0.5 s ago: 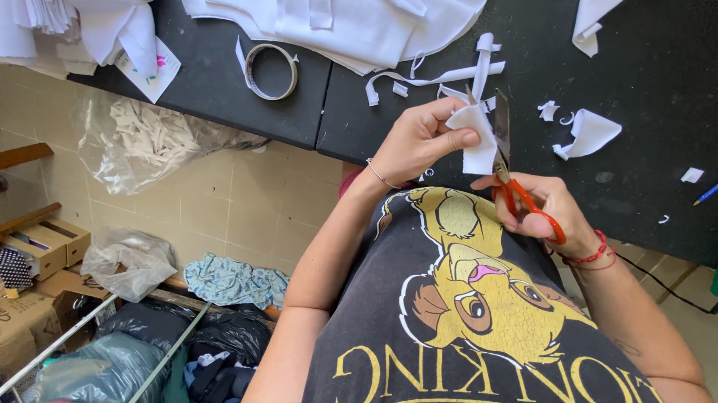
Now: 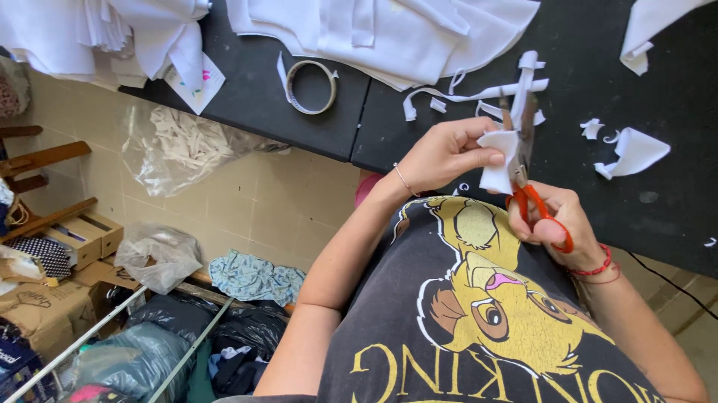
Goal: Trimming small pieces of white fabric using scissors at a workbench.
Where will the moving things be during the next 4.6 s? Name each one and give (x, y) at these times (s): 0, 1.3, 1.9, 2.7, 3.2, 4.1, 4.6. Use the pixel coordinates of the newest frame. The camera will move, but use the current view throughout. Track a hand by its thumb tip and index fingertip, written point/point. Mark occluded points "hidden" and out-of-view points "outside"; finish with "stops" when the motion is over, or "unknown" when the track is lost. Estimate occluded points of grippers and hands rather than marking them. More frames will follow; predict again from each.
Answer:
orange-handled scissors: (521, 179) (448, 138) stops
stack of cut white fabric pieces: (387, 34) outside (432, 16) outside outside outside hidden
left hand: (503, 153)/(503, 152) (385, 39)/(380, 13) (390, 2)/outside outside outside outside outside
right hand: (538, 228)/(509, 209) (498, 26)/(468, 13) (482, 25)/outside (490, 34)/(521, 6) (461, 24)/outside outside outside

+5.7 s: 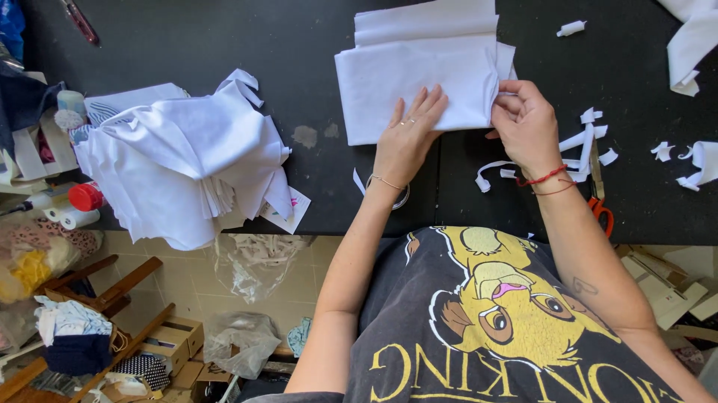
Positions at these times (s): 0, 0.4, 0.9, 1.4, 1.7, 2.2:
folded rectangular white fabric: (424, 73) (418, 81) (432, 70) (431, 70) (429, 71) (456, 12)
crumpled white fabric offcut: (196, 134) (196, 134) (196, 134) (188, 158) (178, 177) (281, 197)
left hand: (435, 131)/(445, 97) (262, 116)/(265, 100) (404, 136)/(408, 116) (197, 163)/(166, 172) (185, 163)/(177, 173) (294, 186)/(283, 161)
right hand: (490, 105)/(496, 84) (493, 114)/(508, 90) (494, 114)/(503, 93) (485, 127)/(502, 109) (467, 130)/(489, 119) (444, 40)/(478, 20)

